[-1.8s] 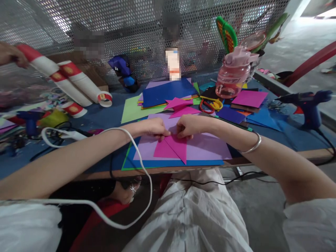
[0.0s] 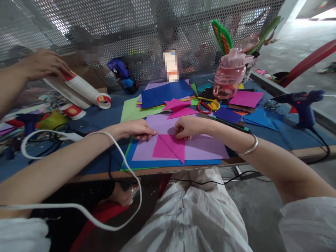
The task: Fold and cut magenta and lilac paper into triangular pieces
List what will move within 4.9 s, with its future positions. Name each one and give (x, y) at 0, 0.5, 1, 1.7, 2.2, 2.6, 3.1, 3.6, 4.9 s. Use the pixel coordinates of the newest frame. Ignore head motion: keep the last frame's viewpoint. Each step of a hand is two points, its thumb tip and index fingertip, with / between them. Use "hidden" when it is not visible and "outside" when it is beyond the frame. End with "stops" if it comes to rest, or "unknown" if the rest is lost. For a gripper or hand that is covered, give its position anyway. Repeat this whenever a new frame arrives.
magenta paper with diagonal fold: (171, 147) (173, 146) (169, 139) (156, 119) (166, 135) (170, 135) (171, 135) (169, 143) (167, 146)
black and green utility knife: (236, 126) (236, 126) (236, 126) (236, 126) (227, 125) (218, 189) (191, 206) (184, 200) (177, 207)
left hand: (161, 135)/(149, 141) (167, 145)/(163, 132) (163, 127)/(162, 120) (162, 126)/(160, 120) (167, 136)/(162, 118) (171, 144)/(172, 126) (167, 142)/(177, 134) (163, 153)/(174, 143) (170, 154)/(176, 137)
right hand: (178, 139)/(180, 138) (174, 131)/(175, 131) (172, 128)/(171, 127) (183, 109)/(184, 111) (219, 135)/(225, 134) (210, 177)/(209, 199) (181, 196)/(185, 200) (173, 194)/(178, 189) (167, 196)/(174, 203)

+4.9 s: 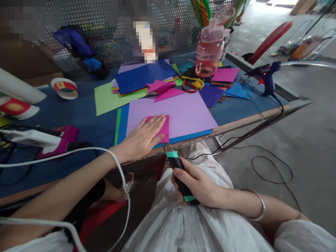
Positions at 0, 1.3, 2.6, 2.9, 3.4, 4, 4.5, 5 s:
magenta paper with diagonal fold: (159, 129) (163, 132) (164, 133) (164, 134) (164, 134) (163, 136) (162, 137) (158, 139)
black and green utility knife: (180, 175) (187, 180) (192, 176) (194, 176) (195, 172) (192, 167) (192, 167) (189, 169)
left hand: (163, 135)/(166, 118) (165, 139)/(171, 122) (164, 140)/(171, 124) (163, 140)/(171, 124) (163, 141)/(172, 125) (163, 143)/(172, 125) (162, 143)/(170, 127) (157, 147)/(166, 128)
right hand: (170, 168)/(176, 174) (177, 173)/(183, 179) (180, 171)/(187, 175) (182, 171)/(188, 175) (182, 168)/(187, 171) (180, 164)/(186, 168) (179, 162)/(185, 167) (176, 165)/(181, 169)

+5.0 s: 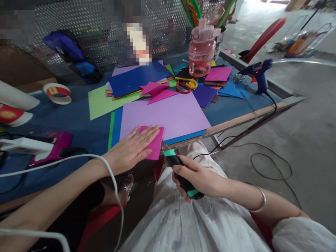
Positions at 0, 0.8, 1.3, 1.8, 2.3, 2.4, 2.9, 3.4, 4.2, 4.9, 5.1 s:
magenta paper with diagonal fold: (152, 142) (151, 143) (150, 144) (150, 144) (151, 145) (150, 145) (149, 146) (143, 110) (145, 104) (142, 80) (152, 54)
magenta rectangular paper offcut: hidden hidden hidden hidden hidden hidden hidden hidden hidden (119, 91) (107, 89)
black and green utility knife: (180, 172) (177, 173) (176, 171) (178, 170) (179, 169) (177, 168) (189, 165) (212, 92) (205, 94) stops
left hand: (151, 150)/(160, 131) (155, 163)/(160, 132) (155, 163)/(159, 132) (154, 165)/(160, 133) (155, 166)/(160, 134) (155, 165)/(160, 134) (153, 169)/(159, 136) (134, 124)/(153, 99) (132, 106)/(144, 96) (123, 101)/(126, 93) (123, 94)/(122, 97)
right hand: (169, 168)/(175, 171) (166, 166)/(171, 170) (163, 163)/(170, 165) (163, 163)/(172, 166) (166, 162)/(174, 165) (166, 162)/(174, 165) (177, 157)/(182, 163) (211, 100)/(211, 92) (146, 85)/(155, 94) (151, 67)/(158, 72) (164, 59)/(167, 59)

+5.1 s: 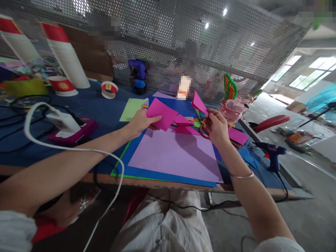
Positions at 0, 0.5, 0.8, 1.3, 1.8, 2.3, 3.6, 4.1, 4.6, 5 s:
magenta paper with diagonal fold: (199, 104) (184, 111) (173, 113) (170, 119) (169, 122) (168, 122) (162, 121) (162, 119) (163, 120) (165, 122)
magenta rectangular paper offcut: (162, 114) (170, 136) (174, 136) (173, 139) (250, 129) hidden (235, 133) stops
left hand: (163, 118)/(160, 118) (170, 137)/(163, 138) (171, 133)/(165, 133) (170, 124)/(164, 114) (169, 124)/(165, 116) (169, 124)/(166, 116) (164, 121)/(165, 118) (158, 107)/(165, 109) (160, 111)/(164, 110) (163, 116)/(163, 114)
right hand: (207, 111)/(207, 111) (190, 120)/(186, 120) (177, 133)/(180, 136) (176, 138)/(179, 140) (253, 125)/(253, 126) unknown

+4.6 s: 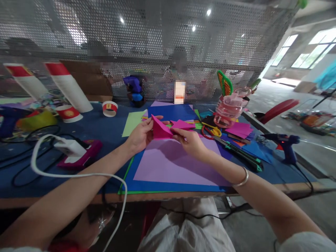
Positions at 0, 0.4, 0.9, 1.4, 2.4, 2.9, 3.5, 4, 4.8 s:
magenta paper with diagonal fold: (161, 129) (165, 131) (157, 131) (159, 133) (179, 114) (183, 122) stops
left hand: (156, 120)/(160, 118) (160, 125)/(160, 123) (155, 124)/(154, 124) (158, 124)/(156, 127) (157, 119)/(158, 124) (164, 139)/(163, 133) (160, 142)/(154, 135) (160, 136)/(158, 136) (163, 133)/(155, 135)
right hand: (173, 135)/(168, 133) (176, 128)/(175, 131) (191, 127)/(184, 119) (176, 135)/(168, 134) (190, 116)/(190, 110) (196, 118)/(195, 112) (182, 129)/(177, 126) (182, 136)/(181, 134) (179, 135)/(182, 136)

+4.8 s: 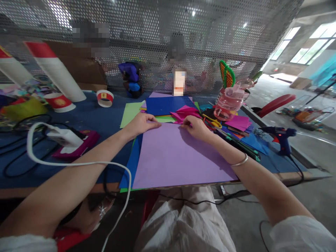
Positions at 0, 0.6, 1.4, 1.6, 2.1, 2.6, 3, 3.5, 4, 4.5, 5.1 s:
large lilac paper sheet: (180, 153) (175, 144) (166, 111) (165, 107) (164, 107) (175, 103) (174, 82) (175, 139) (176, 163) (177, 147) (174, 155)
left hand: (165, 125)/(157, 126) (157, 126)/(153, 125) (140, 106)/(140, 102) (139, 103)/(137, 101) (138, 103)/(138, 104) unknown
right hand: (180, 127)/(183, 128) (186, 120)/(186, 125) (200, 101)/(198, 109) (202, 102)/(201, 104) (205, 105)/(202, 97) (197, 105)/(197, 105) (201, 100)/(203, 101) (212, 148)/(203, 139) (219, 178)/(203, 159) (216, 148)/(213, 152) (205, 142)/(215, 148)

